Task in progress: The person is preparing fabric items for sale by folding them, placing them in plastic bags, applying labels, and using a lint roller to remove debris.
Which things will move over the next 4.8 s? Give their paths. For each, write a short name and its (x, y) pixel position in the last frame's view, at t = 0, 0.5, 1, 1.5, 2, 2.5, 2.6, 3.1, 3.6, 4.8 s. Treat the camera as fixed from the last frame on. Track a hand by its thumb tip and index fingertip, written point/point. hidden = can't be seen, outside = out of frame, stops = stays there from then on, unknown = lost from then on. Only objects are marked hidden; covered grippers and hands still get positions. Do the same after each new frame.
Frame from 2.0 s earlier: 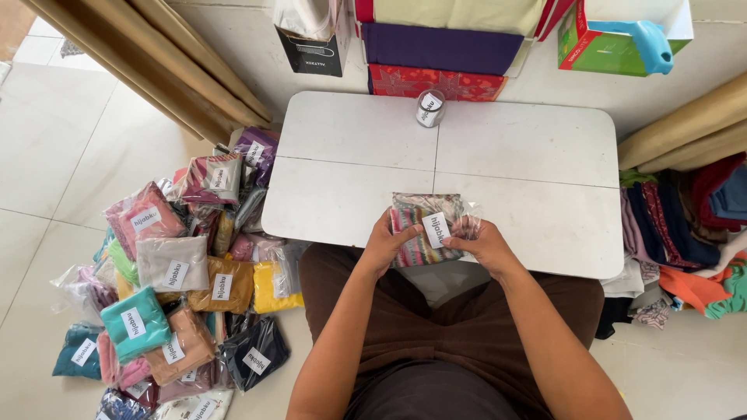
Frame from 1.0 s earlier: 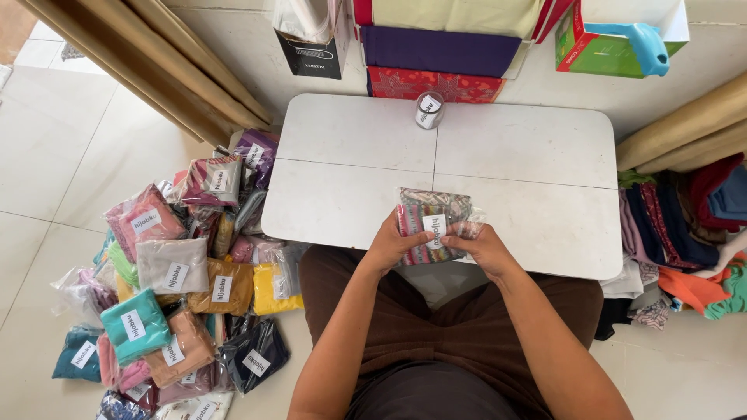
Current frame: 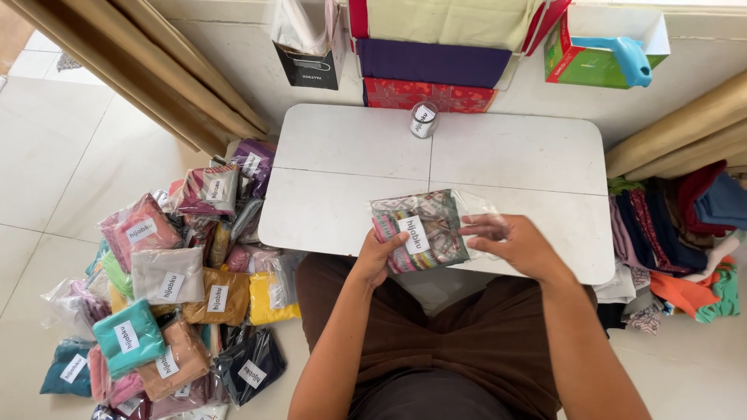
patterned scarf in labeled plastic bag: (420, 231) (410, 232) (402, 222) (404, 214) (446, 206) (462, 220) (466, 221) (466, 221) (465, 231) (418, 238)
left hand: (409, 236)/(403, 220) (393, 236)/(391, 219) (382, 224)/(382, 213) (379, 222)/(385, 202) (430, 232)/(415, 182) (430, 225)/(431, 211) (436, 232)/(432, 201) (436, 211)/(437, 205) (428, 212)/(417, 191) (407, 239)/(398, 227)
right hand: (467, 245)/(463, 222) (533, 202)/(508, 170) (506, 255)/(522, 178) (473, 243)/(485, 200) (473, 221)/(473, 208) (494, 224)/(494, 215) (499, 221)/(500, 216) (502, 223)/(503, 218) (501, 220)/(521, 194) (441, 226)/(439, 220)

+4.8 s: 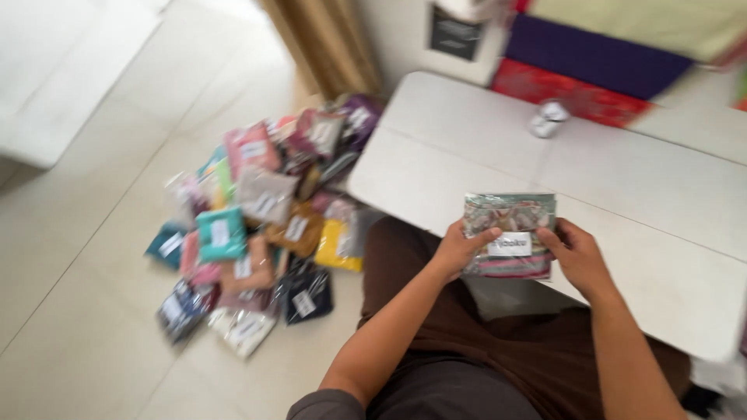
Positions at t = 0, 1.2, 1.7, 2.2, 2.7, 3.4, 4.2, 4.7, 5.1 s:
patterned scarf in labeled plastic bag: (509, 236) (312, 205) hidden hidden hidden hidden (347, 202) stops
sheer navy blue scarf: outside outside outside outside outside outside (638, 315) (575, 253) (564, 257)
left hand: (500, 231)/(492, 217) (324, 212)/(310, 228) (490, 240)/(486, 217) (535, 229)/(521, 198) (543, 237)/(534, 205) (539, 239)/(526, 208) (693, 268)/(680, 259) (585, 227)/(576, 181) (577, 217)/(529, 227)
right hand: (539, 232)/(537, 225) (546, 259)/(539, 252) (586, 270)/(585, 264) outside outside outside outside (618, 260)/(634, 258) (650, 239)/(658, 233)

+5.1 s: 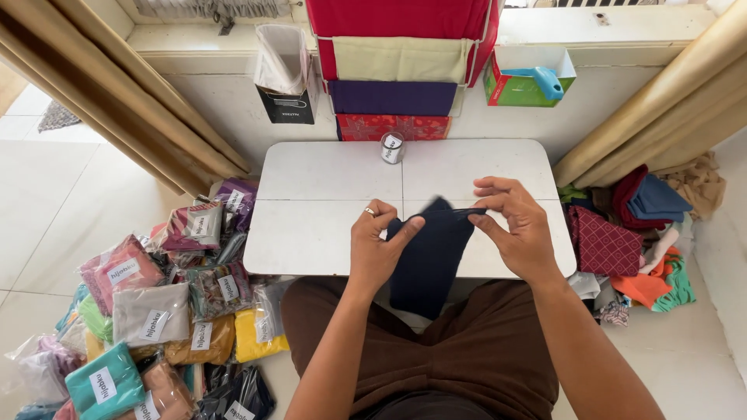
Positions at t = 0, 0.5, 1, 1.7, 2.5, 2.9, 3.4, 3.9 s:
sheer navy blue scarf: (431, 254) (475, 251) (446, 180) (433, 165) (414, 236) (440, 172) (446, 165) (429, 166)
left hand: (421, 221)/(394, 242) (472, 238)/(443, 154) (297, 95)/(303, 100) (135, 107)/(153, 116) (449, 161)/(446, 164) (283, 88)/(292, 100) (294, 156)/(264, 129) (235, 123)/(251, 133)
right hand: (470, 216)/(472, 210) (452, 202)/(456, 195) (572, 60)/(575, 58) (721, 72)/(727, 75) (422, 227)/(435, 176) (512, 160)/(495, 140) (515, 134)/(514, 124) (512, 134)/(508, 131)

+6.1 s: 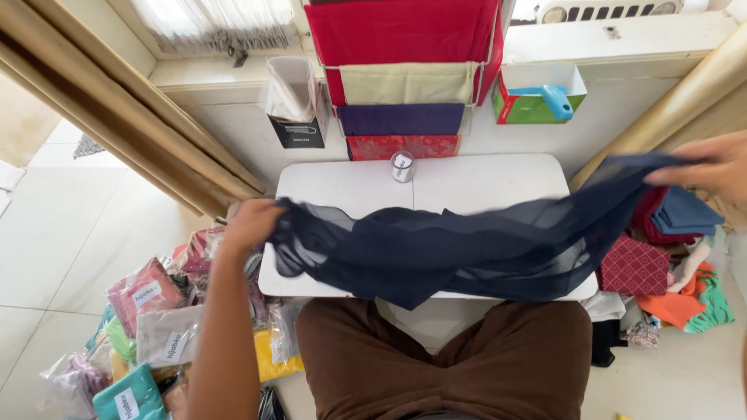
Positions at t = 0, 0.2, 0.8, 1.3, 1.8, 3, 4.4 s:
sheer navy blue scarf: (438, 251) (441, 255) (443, 261) (449, 257) (459, 247) (427, 250) (421, 269)
left hand: (283, 210)/(289, 213) (369, 217)/(371, 225) (403, 254)/(400, 258) (399, 243)/(399, 238) (353, 216)/(360, 226) (435, 253)/(433, 251) (320, 285)/(335, 275)
right hand: (684, 208)/(665, 197) (548, 246)/(547, 240) (490, 242)/(488, 243) (495, 205)/(500, 216) (579, 131)/(575, 133) (455, 277)/(440, 250) (429, 274)/(434, 264)

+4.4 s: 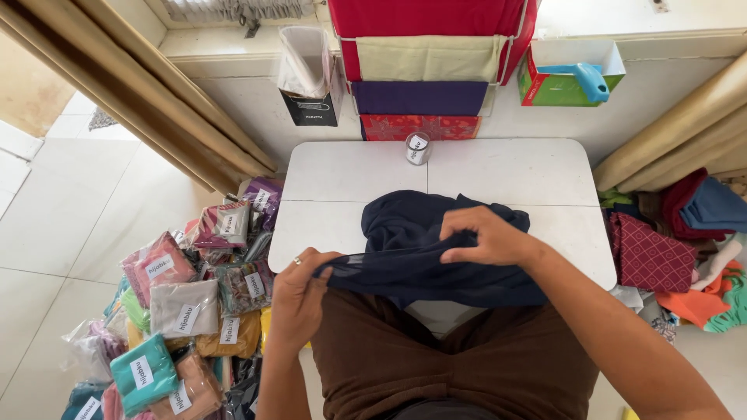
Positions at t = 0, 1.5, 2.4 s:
sheer navy blue scarf: (432, 254) (437, 161) (452, 248)
left hand: (328, 267)/(343, 257) (218, 75)/(225, 67) (465, 226)/(456, 175)
right hand: (439, 260)/(445, 250) (699, 97)/(735, 88) (462, 238)/(450, 208)

